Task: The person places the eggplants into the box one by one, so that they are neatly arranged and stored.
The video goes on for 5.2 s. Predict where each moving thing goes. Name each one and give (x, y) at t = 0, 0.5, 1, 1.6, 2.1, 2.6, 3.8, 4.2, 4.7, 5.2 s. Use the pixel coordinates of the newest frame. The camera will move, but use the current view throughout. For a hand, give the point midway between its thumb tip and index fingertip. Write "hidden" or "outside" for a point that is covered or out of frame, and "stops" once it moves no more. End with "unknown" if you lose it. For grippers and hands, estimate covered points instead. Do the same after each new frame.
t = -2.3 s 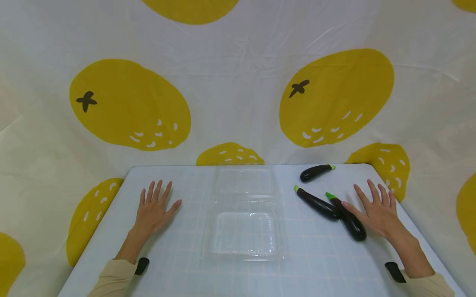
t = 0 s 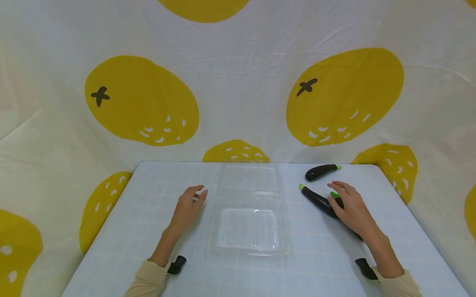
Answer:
dark purple eggplant: (323, 204) (323, 204) (321, 203) (322, 203) (321, 203) (315, 205) (289, 207) (271, 209) (261, 219) (254, 228)
left hand: (204, 191) (212, 193) (217, 196) stops
right hand: (330, 193) (319, 194) (314, 199) (316, 201) (315, 201) (309, 203) (283, 208) (267, 211) (255, 222) (248, 230)

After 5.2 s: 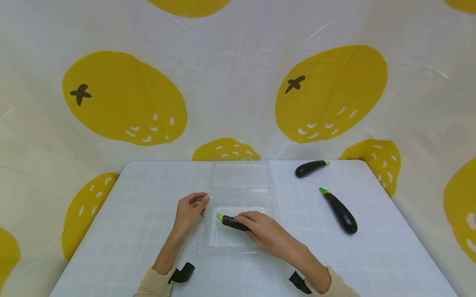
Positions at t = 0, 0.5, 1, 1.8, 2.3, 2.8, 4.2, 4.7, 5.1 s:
dark purple eggplant: (245, 226) (243, 234) (242, 238) stops
right hand: (239, 229) (237, 236) (234, 242) (234, 243) (246, 232) (260, 218) (299, 205) (312, 204) (321, 205)

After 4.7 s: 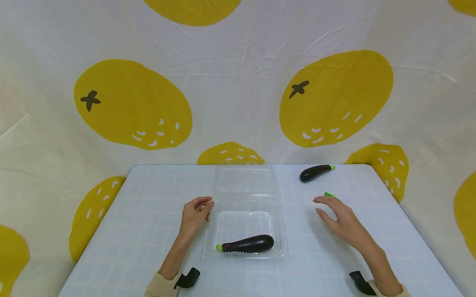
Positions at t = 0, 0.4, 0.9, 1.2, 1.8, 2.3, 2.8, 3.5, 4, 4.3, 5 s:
dark purple eggplant: (345, 215) (345, 215) (345, 215) (345, 215) (346, 216) (340, 214) (335, 211) (321, 206) (303, 206) (292, 205) (268, 208)
right hand: (317, 209) (326, 210) (336, 211) (341, 213) (345, 216) (342, 216) (335, 213) (321, 208) (304, 209) (293, 210) (270, 212)

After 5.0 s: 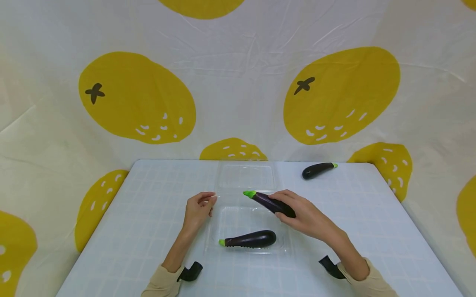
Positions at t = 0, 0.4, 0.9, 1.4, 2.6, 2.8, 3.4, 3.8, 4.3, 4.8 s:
dark purple eggplant: (271, 205) (260, 208) (251, 216) (249, 221) (249, 226) stops
right hand: (272, 209) (261, 212) (253, 220) (251, 224) (251, 225) (255, 220) (266, 208) (278, 198) (290, 188) (301, 181)

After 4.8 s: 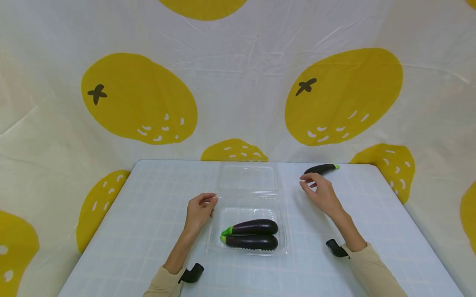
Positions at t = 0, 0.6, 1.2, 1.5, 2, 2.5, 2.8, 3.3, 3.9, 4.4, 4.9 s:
dark purple eggplant: (321, 169) (321, 169) (321, 169) (319, 171) (318, 171) (318, 170) (318, 171) (319, 172) (322, 176) (325, 180) (325, 181)
right hand: (302, 182) (313, 176) (320, 169) (323, 168) (324, 167) (322, 166) (321, 166) (323, 167) (324, 171) (332, 173) (334, 175)

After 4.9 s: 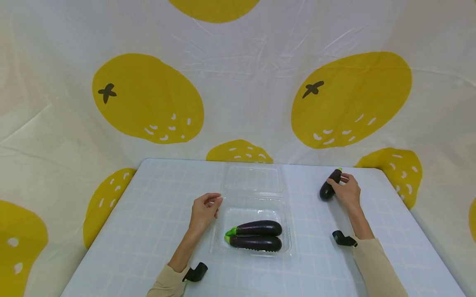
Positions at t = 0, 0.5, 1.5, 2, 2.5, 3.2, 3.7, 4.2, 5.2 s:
dark purple eggplant: (331, 184) (329, 185) (319, 189) (311, 192) (298, 193) (278, 193) (266, 198) (258, 206) (256, 214)
right hand: (340, 178) (336, 179) (322, 182) (313, 185) (297, 187) (275, 190) (263, 197) (256, 209) (253, 216)

